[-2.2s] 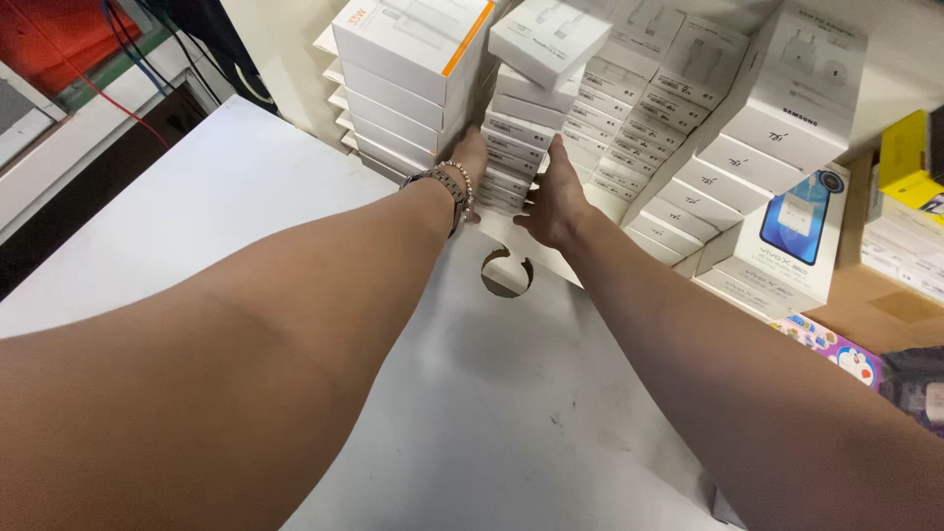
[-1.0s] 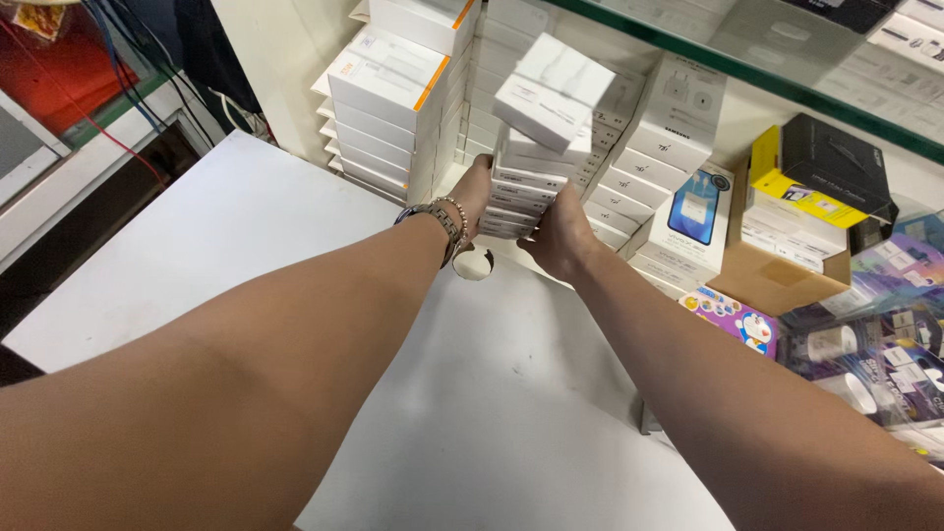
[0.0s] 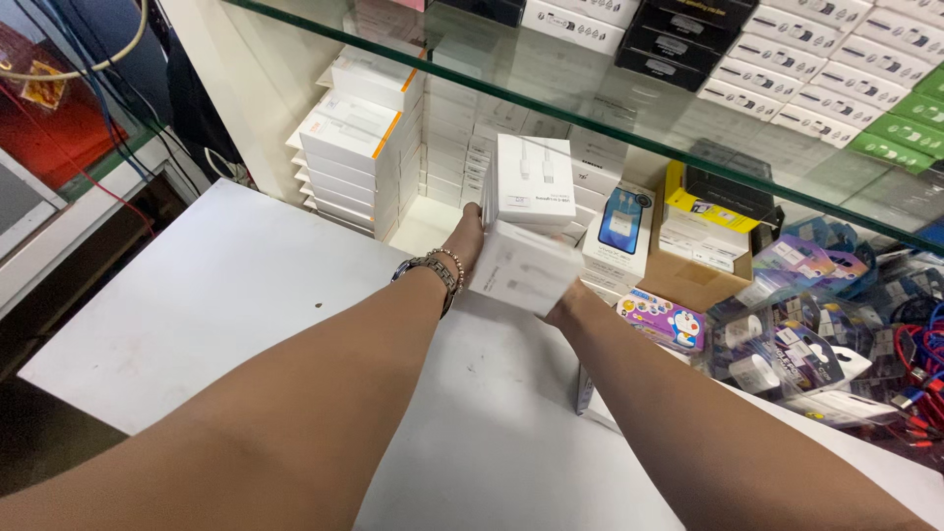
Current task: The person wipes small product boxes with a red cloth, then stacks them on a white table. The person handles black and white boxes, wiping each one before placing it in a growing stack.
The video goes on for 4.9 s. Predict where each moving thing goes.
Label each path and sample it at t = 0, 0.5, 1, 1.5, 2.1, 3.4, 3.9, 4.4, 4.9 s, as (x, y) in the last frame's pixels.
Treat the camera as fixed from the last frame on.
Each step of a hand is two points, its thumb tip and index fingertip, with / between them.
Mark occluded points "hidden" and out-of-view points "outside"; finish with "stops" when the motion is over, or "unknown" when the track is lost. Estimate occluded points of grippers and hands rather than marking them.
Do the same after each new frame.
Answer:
stack of white cable boxes: (524, 218) (550, 275) (584, 300) (546, 314) (309, 340) (290, 341) stops
short stack of white cable boxes: (533, 180) (555, 236) (584, 255) (550, 236) (327, 262) (382, 233) (416, 385) (421, 395) (421, 378)
white cable box: (524, 268) (518, 364) (511, 479) stops
white cable box: (507, 313) (516, 401) (516, 401) (516, 401) (516, 401) (516, 401) (516, 401) (516, 401) (512, 387)
left hand: (478, 209)/(500, 230) (500, 230)/(522, 240) (530, 233)/(564, 244) (488, 217)/(531, 237) (288, 262)/(331, 289) (324, 161)/(381, 185) (374, 309)/(412, 331) (407, 354)/(406, 345) (399, 352)/(387, 342)
right hand: (530, 229)/(503, 231) (572, 247)/(537, 251) (614, 250)/(563, 259) (573, 226)/(517, 242) (356, 259)/(342, 288) (391, 224)/(378, 220) (460, 333)/(404, 357) (465, 344)/(438, 370) (425, 383)/(453, 376)

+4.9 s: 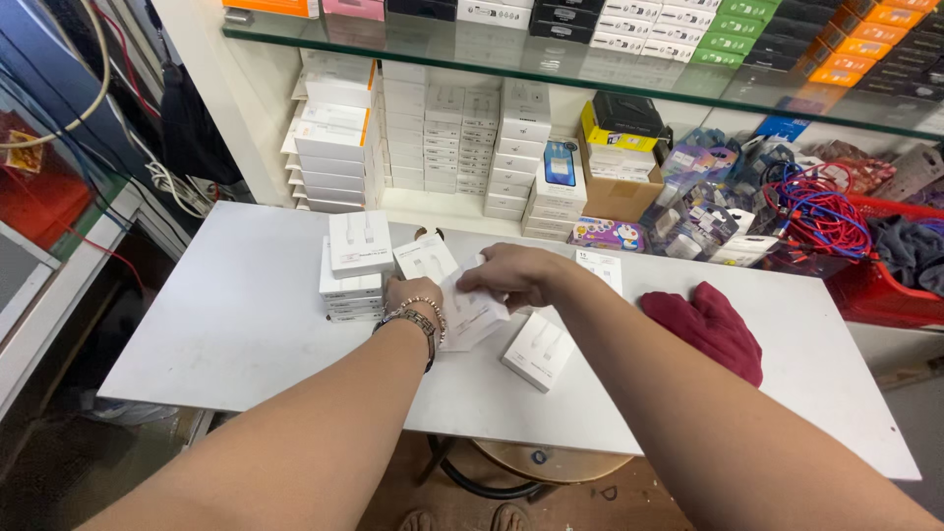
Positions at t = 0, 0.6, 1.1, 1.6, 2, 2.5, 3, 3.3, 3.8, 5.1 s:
short stack of white cable boxes: (447, 288) (435, 289) (431, 289) (443, 287) (446, 292) (445, 303) (446, 304) (438, 310) stops
white cable box: (538, 351) (538, 351) (538, 351) (538, 351) (538, 351) (538, 351) (524, 292) (446, 279) stops
white cable box: (516, 278) (509, 268) (427, 228) (443, 247) (445, 251) (447, 286) (448, 287) (441, 310) hidden hidden
left hand: (419, 284)/(403, 285) (414, 284)/(395, 279) (406, 252)/(399, 272) (406, 244)/(412, 270) (441, 248)/(423, 276) (432, 265)/(442, 292) (438, 254)/(424, 284) (385, 217)/(401, 259) (315, 155)/(324, 181) (320, 132)/(323, 149)
right hand: (455, 283)/(469, 283) (501, 265)/(497, 236) (435, 207)/(437, 220) (454, 234)/(455, 255) (451, 240)/(454, 263) (477, 252)/(495, 266) (504, 304)/(531, 262) (444, 312)/(436, 217) (387, 154)/(400, 152) (351, 123)/(352, 130)

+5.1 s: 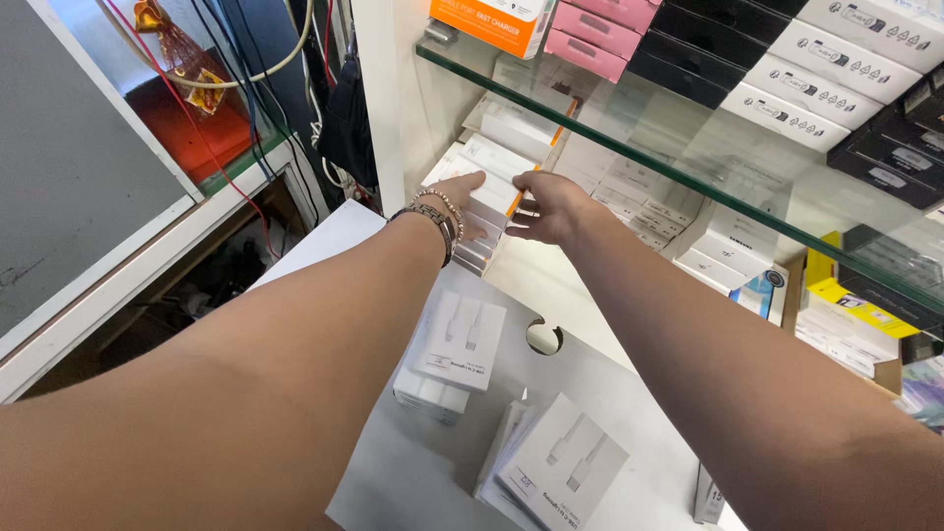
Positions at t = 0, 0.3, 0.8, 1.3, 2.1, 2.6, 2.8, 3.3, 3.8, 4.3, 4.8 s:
white charger box with orange stripe: (490, 174) (483, 187) (519, 219) (761, 423) outside outside outside outside outside outside outside
white charger box with orange stripe: (484, 209) (473, 222) (497, 273) outside outside outside stops
left hand: (478, 173)/(473, 186) (472, 179)/(461, 192) (510, 203)/(502, 217) (757, 380)/(683, 362) (669, 511)/(610, 439) (611, 522)/(572, 478) outside/(588, 489) (667, 505)/(629, 501) outside outside outside/(747, 502)
right hand: (516, 180)/(513, 183) (512, 190)/(517, 204) (575, 213)/(544, 244) (835, 417)/(766, 388) outside/(671, 521) outside outside outside outside outside outside

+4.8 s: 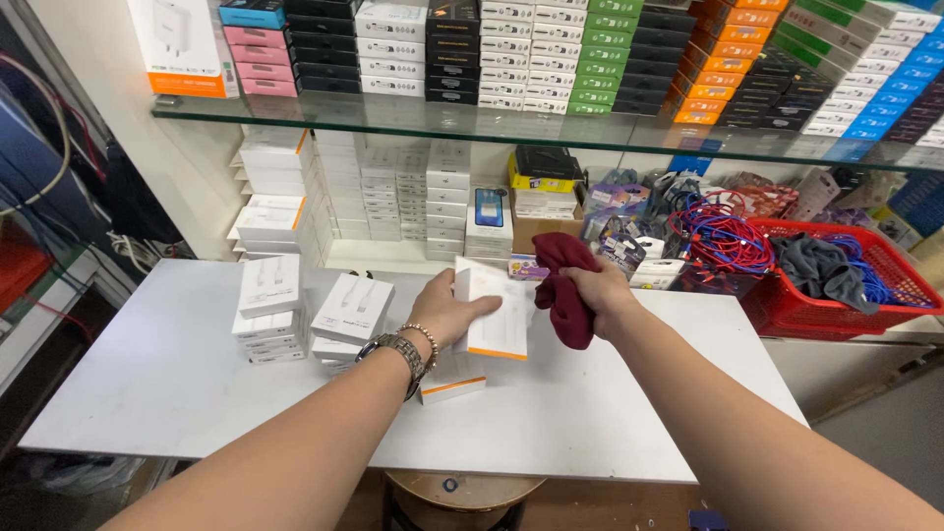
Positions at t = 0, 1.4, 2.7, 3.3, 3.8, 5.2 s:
white charger box with orange stripe: (494, 310) (443, 339) hidden hidden hidden (466, 334)
dark red cloth: (565, 286) (429, 200) (347, 229) (375, 270) (374, 273) (562, 317)
left hand: (496, 303)/(461, 276) (416, 188)/(424, 207) (353, 286)/(354, 286) (355, 261)/(350, 266) (366, 263)/(365, 268) (460, 390)/(431, 296)
right hand: (554, 269)/(554, 255) (425, 188)/(414, 195) (364, 254)/(348, 227) (361, 277)/(350, 280) (399, 274)/(385, 276) (554, 290)/(552, 283)

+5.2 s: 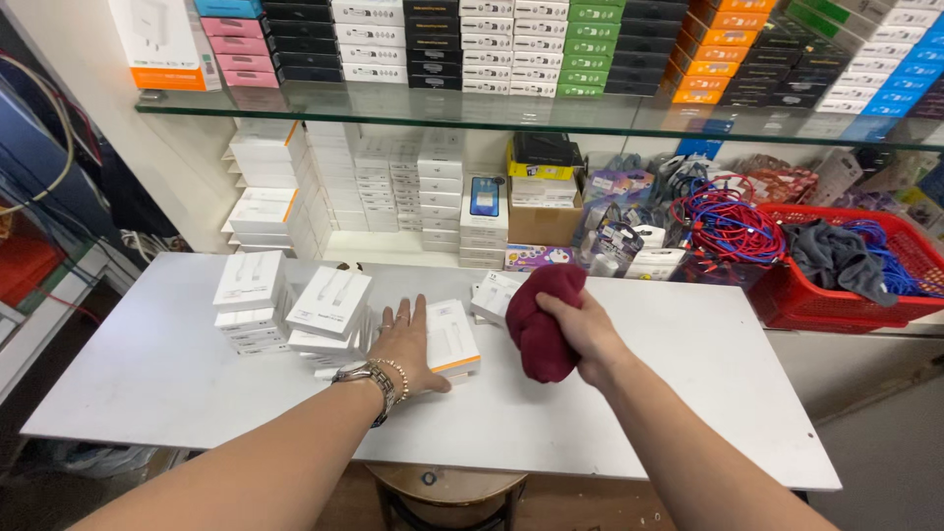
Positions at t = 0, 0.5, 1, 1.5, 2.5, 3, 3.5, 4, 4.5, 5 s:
white charger box with orange stripe: (448, 336) (461, 292) (461, 272) (479, 267) (483, 268) (492, 269) (486, 290) (492, 342) (524, 379) (531, 392)
white charger box with orange stripe: (459, 372) (459, 372) (459, 372) (459, 372) (459, 372) (459, 372) (459, 372) (459, 372) (429, 353) (449, 350)
dark red cloth: (544, 320) (515, 327) (509, 284) (522, 277) (522, 286) (557, 295) (534, 300) (623, 398) (623, 398) (634, 400)
left hand: (445, 393)/(417, 296) (502, 329)/(465, 232) (502, 250)/(501, 239) (498, 297)/(500, 254) (498, 297)/(505, 255) (500, 231)/(483, 241) (460, 262)/(487, 271) (479, 308)/(488, 318) (447, 352)/(390, 339) (475, 350)/(387, 318)
right hand: (540, 291)/(541, 283) (507, 302)/(496, 306) (514, 251)/(531, 231) (515, 234)/(528, 225) (530, 251)/(528, 236) (545, 255)/(541, 252) (528, 277)/(547, 254) (541, 325)/(550, 323) (540, 383)/(537, 383) (618, 403)/(619, 372)

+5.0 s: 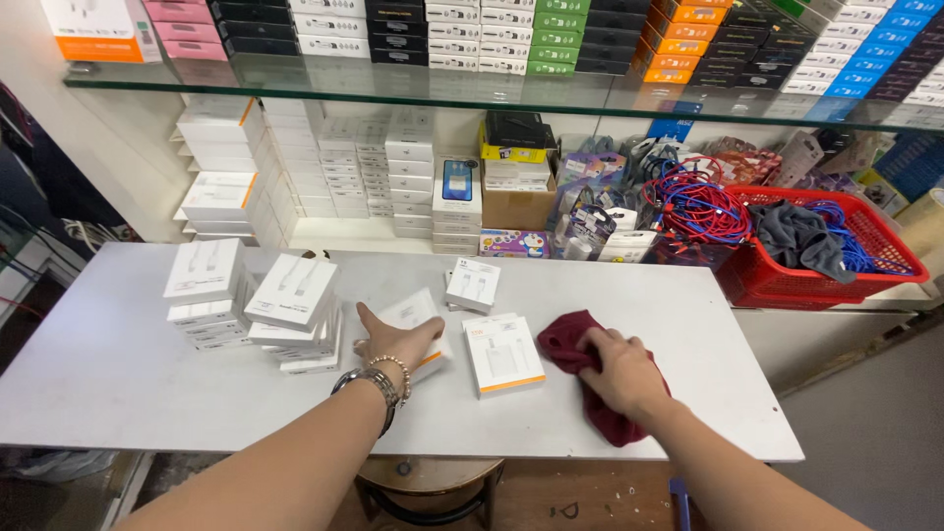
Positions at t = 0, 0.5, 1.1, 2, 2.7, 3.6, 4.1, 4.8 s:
white charger box with orange stripe: (416, 332) (486, 377) (484, 443) (467, 330) (463, 335) (483, 287) (530, 324) (487, 321)
dark red cloth: (597, 372) (516, 292) (525, 295) (515, 290) (514, 283) (624, 339) (635, 337) (635, 337)
left hand: (442, 331)/(351, 302) (488, 273)/(494, 278) (489, 309)/(483, 270) (423, 237)/(451, 252) (465, 253)/(474, 254) (442, 252)/(447, 263) (481, 317)/(470, 321) (462, 318)/(453, 326)
right hand: (585, 377)/(585, 346) (499, 249)/(505, 232) (506, 247)/(512, 241) (507, 252)/(507, 244) (502, 251)/(508, 238) (581, 313)/(602, 290) (523, 336)/(524, 324) (492, 307)/(515, 272)

